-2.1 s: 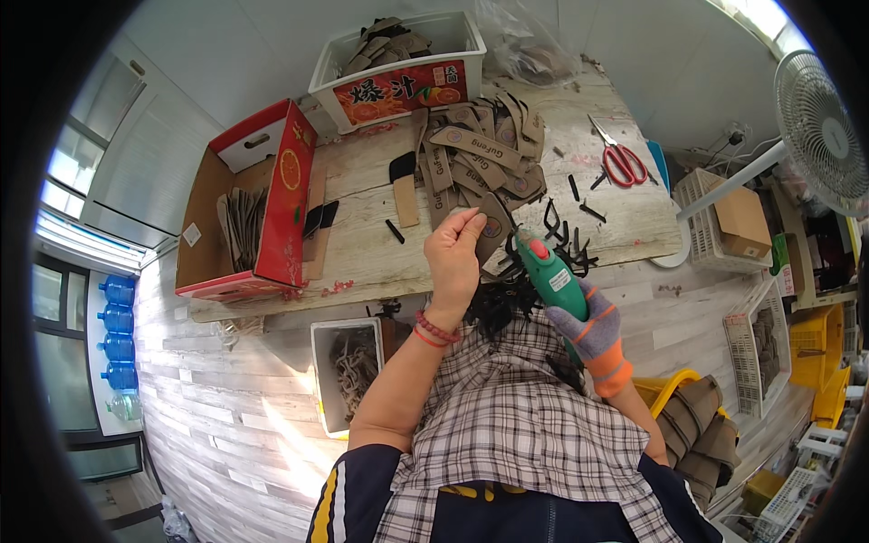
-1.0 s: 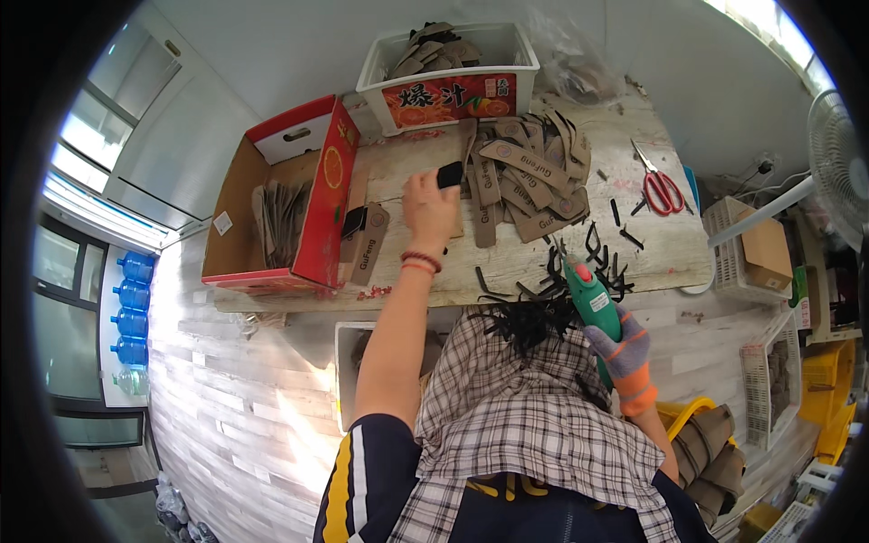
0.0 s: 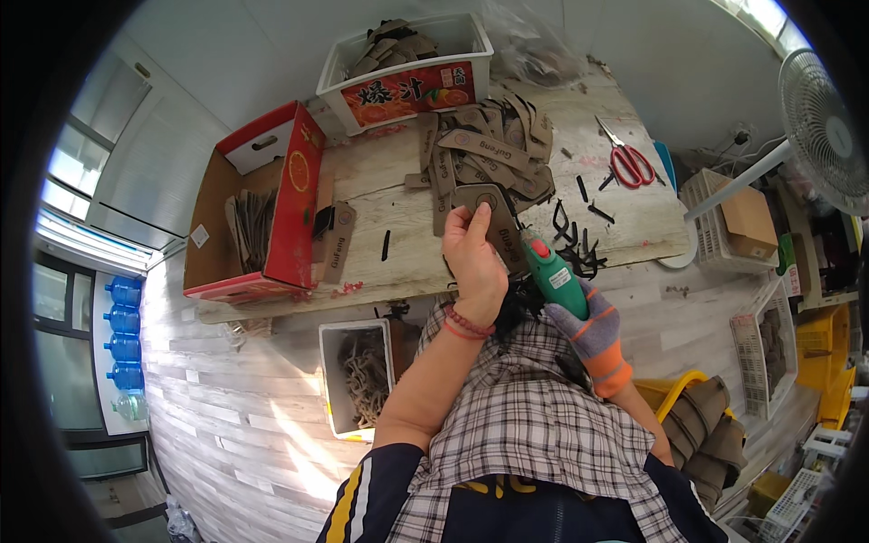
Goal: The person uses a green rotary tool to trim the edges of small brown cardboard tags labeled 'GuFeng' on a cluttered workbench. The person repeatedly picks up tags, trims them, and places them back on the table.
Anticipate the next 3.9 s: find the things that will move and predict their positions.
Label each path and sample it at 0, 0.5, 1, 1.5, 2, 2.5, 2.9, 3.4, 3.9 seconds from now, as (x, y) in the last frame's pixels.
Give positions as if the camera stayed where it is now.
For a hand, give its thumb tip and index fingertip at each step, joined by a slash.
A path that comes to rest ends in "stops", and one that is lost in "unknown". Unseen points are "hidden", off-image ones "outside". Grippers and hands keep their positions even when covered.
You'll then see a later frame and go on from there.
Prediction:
green rotary cutting tool: (555, 277) (567, 272) (562, 278) (562, 272) (570, 277) (575, 269) (555, 281) (570, 280) (568, 283)
brown GuFeng tag: (501, 228) (520, 243) (499, 230) (508, 254) (348, 240) stops
brown GuFeng tag: (486, 148) (486, 148) (486, 148) (486, 148) (486, 148) (475, 159) (500, 226) (520, 240) (517, 241)
left hand: (481, 207)/(477, 205) (510, 222)/(512, 220) (488, 216)/(493, 212) (498, 238)/(498, 236) (439, 154)/(414, 153) (454, 145)/(447, 145) (472, 198)/(472, 199) (503, 213)/(505, 215) (497, 214)/(497, 214)
right hand: (548, 310)/(564, 282) (558, 303)/(574, 276) (556, 311)/(568, 281) (556, 306)/(569, 275) (564, 309)/(575, 283) (567, 300)/(582, 273) (548, 313)/(565, 284) (560, 313)/(578, 280) (561, 316)/(577, 287)

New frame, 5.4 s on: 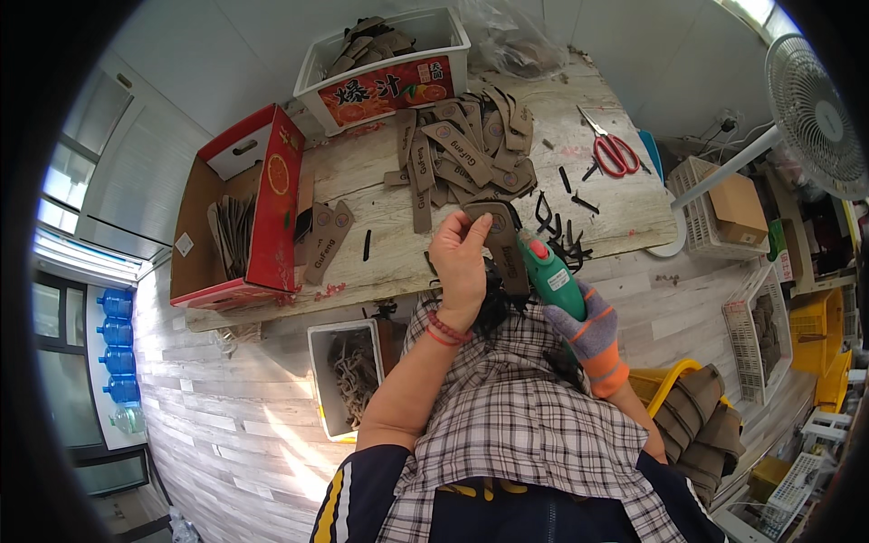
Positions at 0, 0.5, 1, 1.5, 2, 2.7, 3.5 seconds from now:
brown GuFeng tag: (504, 243) (511, 249) (490, 236) (498, 248) (361, 228) (337, 250) (337, 250)
brown GuFeng tag: (405, 130) (405, 130) (405, 130) (405, 130) (405, 130) (386, 135) (500, 231)
left hand: (485, 215)/(486, 219) (498, 222)/(500, 220) (484, 214)/(484, 214) (499, 230)/(494, 230) (362, 198)/(358, 194) (379, 128)/(374, 124) (484, 212)/(485, 212)
right hand: (545, 311)/(560, 281) (550, 308)/(563, 280) (548, 314)/(561, 283) (547, 311)/(561, 281) (553, 308)/(564, 281) (542, 292)/(558, 266) (544, 310)/(560, 281)

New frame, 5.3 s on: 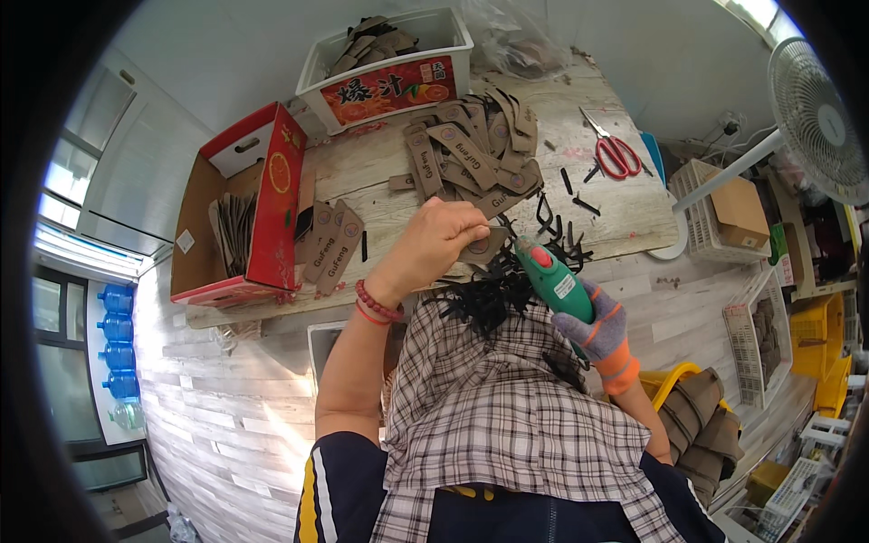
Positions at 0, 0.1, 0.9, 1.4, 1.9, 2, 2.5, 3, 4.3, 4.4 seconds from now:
green rotary cutting tool: (557, 284) (556, 284) (547, 282) (559, 265) (547, 268) (553, 268) (558, 266) (552, 271) stops
brown GuFeng tag: (482, 246) (481, 246) (321, 232) (321, 232) (321, 232) (321, 232) (321, 232) (321, 232) hidden hidden
brown GuFeng tag: (464, 153) (464, 153) (464, 153) (475, 158) (494, 220) (500, 223) (506, 243) (488, 224) (330, 247) (330, 247)
left hand: (485, 230)/(478, 236) (484, 231)/(475, 237) (409, 164)/(383, 145) (465, 137)/(460, 131) (472, 182)/(471, 184) (480, 185)/(479, 188) (497, 211)/(496, 210) (483, 203)/(491, 207) (393, 172)/(380, 173) (403, 163)/(389, 165)
right hand: (552, 318)/(566, 279) (551, 321)/(564, 280) (541, 312)/(552, 285) (550, 296)/(565, 271) (538, 301)/(558, 270) (542, 300)/(559, 271) stops

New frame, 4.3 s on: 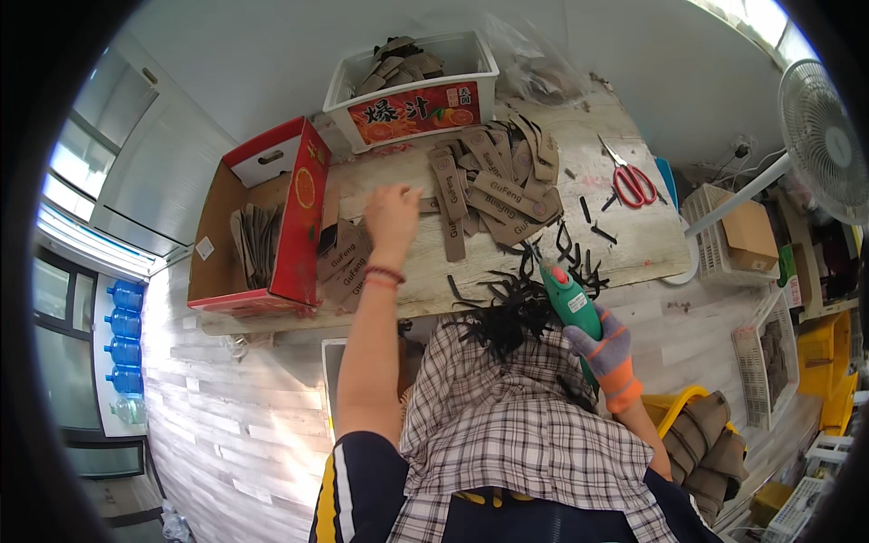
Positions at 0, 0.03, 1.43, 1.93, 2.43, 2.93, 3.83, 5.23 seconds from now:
brown GuFeng tag: (447, 182) (447, 182) (537, 240) (542, 257) (525, 245) (528, 264) (355, 249) (355, 249)
brown GuFeng tag: (454, 236) (454, 236) (454, 236) (454, 236) (454, 236) (468, 239) (502, 247) (527, 249)
left hand: (417, 195)/(405, 196) (427, 187)/(413, 188) (521, 216)/(514, 217) (531, 237)/(527, 235) (514, 228)/(518, 224) (519, 250)/(520, 247) (486, 225)/(482, 222) (519, 235)/(525, 229)
right hand: (566, 332)/(576, 309) (564, 331)/(575, 308) (569, 318)/(586, 294) (575, 320)/(588, 295) (571, 329)/(584, 303) (574, 322)/(584, 297) (556, 332)/(572, 304) (574, 332)/(585, 308)

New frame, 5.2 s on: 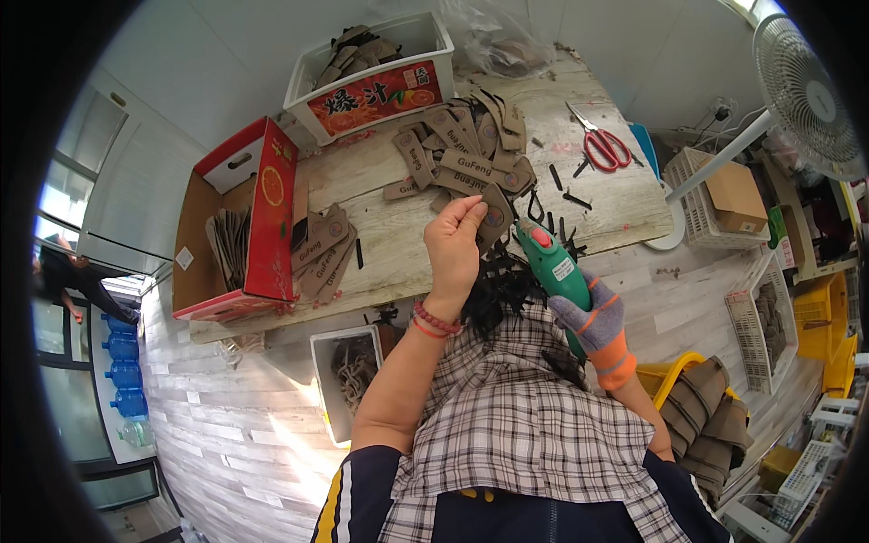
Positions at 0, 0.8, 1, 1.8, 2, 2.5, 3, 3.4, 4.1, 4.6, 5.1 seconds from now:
green rotary cutting tool: (555, 267) (571, 261) (569, 264) (534, 259) (539, 264) (553, 260) (551, 264) (555, 260) (552, 263) (545, 259) (542, 266)
brown GuFeng tag: (492, 220) (320, 209) (331, 239) (331, 239) (331, 239) (331, 239) (331, 239) (331, 239) hidden hidden hidden
brown GuFeng tag: (414, 157) (414, 157) (414, 157) (456, 210) (480, 216) (505, 232) (487, 218) (496, 228) (332, 230) stops
brown GuFeng tag: hidden hidden hidden (416, 145) (416, 145) (416, 145) (416, 145) (416, 145) (416, 145) (388, 143) (484, 221)
left hand: (483, 206)/(490, 199) (331, 198)/(313, 194) (391, 157)/(364, 159) (436, 190)/(432, 190) (461, 195)/(456, 196) (492, 214)/(488, 212) (474, 206)/(478, 203) (488, 222)/(488, 217) (395, 149)/(381, 155) (381, 128)/(380, 129) (466, 194)/(465, 196)
right hand: (550, 302)/(561, 276) (565, 290)/(573, 271) (563, 292)/(572, 273) (529, 289)/(544, 264) (531, 297)/(549, 268) (544, 291)/(560, 264) (546, 295)/(559, 269) (550, 292)/(560, 265) (548, 294)/(557, 270) (540, 290)/(553, 266) (536, 299)/(552, 270)

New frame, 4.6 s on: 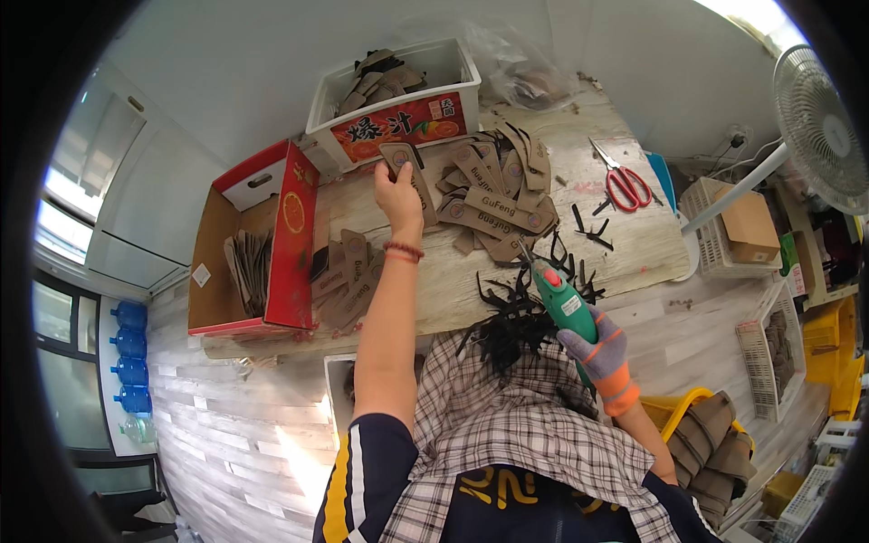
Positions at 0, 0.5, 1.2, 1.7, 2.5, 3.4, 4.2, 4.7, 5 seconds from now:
green rotary cutting tool: (565, 303) (562, 311) (581, 307) (580, 312) (587, 315) (565, 316) (573, 311) stops
brown GuFeng tag: (413, 179) (509, 271) (528, 291) (524, 273) (360, 283) stops
brown GuFeng tag: (498, 205) (498, 205) (498, 205) (498, 205) (498, 205) (490, 259) (528, 283) (513, 274) (511, 271)
left hand: (406, 161)/(404, 161) (492, 239)/(490, 241) (522, 260)/(527, 258) (515, 257)/(517, 254) (465, 230)/(464, 201) (475, 230)/(470, 230) (513, 261)/(503, 258) (501, 254)/(501, 245) (501, 251)/(504, 243)
right hand: (559, 334)/(572, 309) (555, 343)/(571, 314) (574, 340)/(585, 312) (573, 345)/(582, 319) (579, 344)/(589, 321) (560, 345)/(572, 317) (566, 344)/(579, 317) stops

